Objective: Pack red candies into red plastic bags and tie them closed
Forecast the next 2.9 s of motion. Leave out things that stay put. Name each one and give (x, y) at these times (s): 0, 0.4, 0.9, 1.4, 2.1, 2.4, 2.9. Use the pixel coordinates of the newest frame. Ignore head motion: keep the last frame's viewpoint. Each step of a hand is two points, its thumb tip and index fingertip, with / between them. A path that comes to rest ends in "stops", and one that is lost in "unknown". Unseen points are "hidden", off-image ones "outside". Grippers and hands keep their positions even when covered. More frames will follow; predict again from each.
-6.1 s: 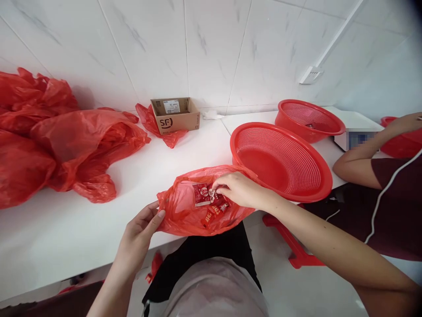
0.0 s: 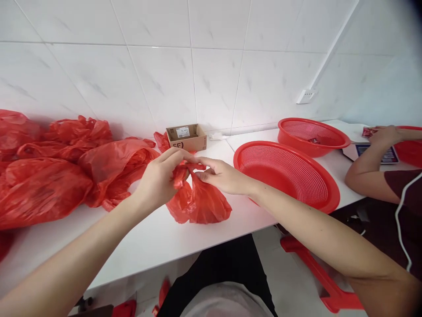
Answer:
red plastic bag: (199, 199) (189, 201) (188, 206) (180, 214) (195, 202) (196, 201) (193, 200)
left hand: (184, 170)/(197, 165) (149, 197)/(154, 200) (171, 198)/(179, 183) (171, 193)/(179, 190) (174, 182)/(183, 187) (174, 183)/(182, 183) (171, 181)/(178, 184)
right hand: (197, 173)/(184, 168) (230, 179)/(232, 187) (199, 199)/(204, 190) (188, 218)/(193, 198) (211, 190)/(212, 185) (213, 186)/(212, 182) (214, 180)/(214, 174)

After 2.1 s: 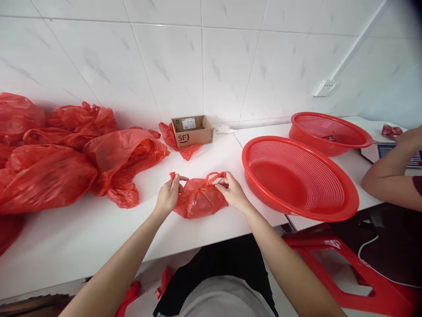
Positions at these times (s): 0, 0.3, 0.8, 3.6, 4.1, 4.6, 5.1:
red plastic bag: (123, 192) (123, 192) (123, 192) (123, 192) (123, 192) (126, 178) (128, 161)
right hand: (216, 185)/(217, 180) (218, 182)/(218, 177) (220, 175)/(219, 169) (225, 209)/(224, 204) stops

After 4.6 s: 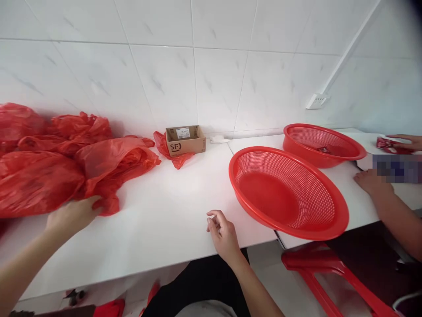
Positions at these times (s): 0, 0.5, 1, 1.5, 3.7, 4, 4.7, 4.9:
red plastic bag: (110, 187) (115, 169) (172, 224) (165, 216) hidden (194, 263) (185, 226) (177, 219)
red plastic colander basket: (323, 145) (323, 145) (323, 145) (323, 145) (121, 228) (201, 198) (247, 176) (247, 176)
right hand: (210, 221)/(207, 218) (208, 221)/(206, 218) (218, 214)/(215, 218) (238, 233)/(239, 221) (241, 229)/(242, 211) (263, 224)/(265, 216) (266, 223)/(281, 203) (196, 260)/(192, 251)

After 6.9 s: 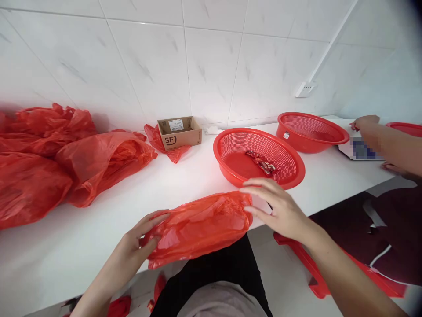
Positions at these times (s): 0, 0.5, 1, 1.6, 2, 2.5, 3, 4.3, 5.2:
dark red square candy packet: (251, 153) (254, 154) (256, 154) (183, 219) stops
red candy packet with nut picture: hidden hidden hidden hidden (258, 172) (225, 185) (209, 221) stops
red candy packet with white label: hidden hidden hidden hidden hidden (257, 188) (257, 188) (258, 186) (190, 217)
left hand: (159, 234)/(170, 214) (167, 228)/(169, 208) (166, 226)/(168, 207) (170, 226)/(167, 204) (168, 228)/(164, 205) (170, 225)/(164, 203) (169, 227)/(163, 204) (166, 227)/(161, 205) (166, 228)/(160, 206)
right hand: (250, 202)/(241, 187) (247, 168)/(244, 158) (256, 159)/(252, 157) (250, 161)/(246, 156) (259, 176)/(256, 172) (231, 178)/(221, 170) (243, 172)/(233, 163) (262, 195)/(258, 188) (231, 169)/(224, 156)

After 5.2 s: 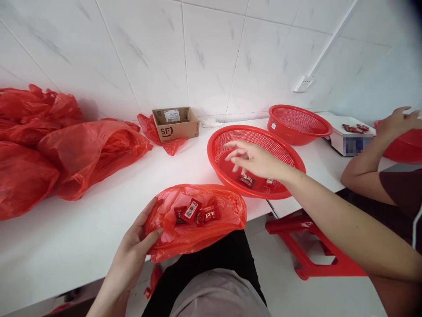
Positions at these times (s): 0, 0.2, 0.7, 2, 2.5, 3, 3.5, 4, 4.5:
red plastic bag: (196, 219) (196, 221) (196, 219) (196, 219) (192, 221) (192, 221) (191, 223) (187, 193) (204, 200)
red plastic colander basket: (256, 161) (256, 161) (256, 161) (256, 161) (256, 161) (259, 148) (266, 143) stops
dark red candy packet with white print: (247, 180) (245, 179) (223, 166) (201, 222) (201, 222) (201, 222) (201, 222) hidden hidden
small red candy with white label: (269, 182) hidden hidden (242, 178) (198, 207) (198, 207) (198, 207) hidden hidden
left hand: (164, 221)/(156, 199) (163, 221)/(157, 199) (165, 220)/(156, 198) (166, 220)/(157, 198) (162, 223)/(153, 200) (164, 221)/(154, 198) (154, 230)/(134, 204) (133, 203)/(122, 196) (146, 207)/(140, 191)
right hand: (231, 162)/(224, 149) (245, 183)/(242, 173) (233, 166)/(223, 163) (254, 181)/(237, 166) (226, 188)/(215, 178) (253, 167)/(247, 160) (237, 193)/(229, 185) (256, 148)/(251, 142) (245, 170)/(238, 168)

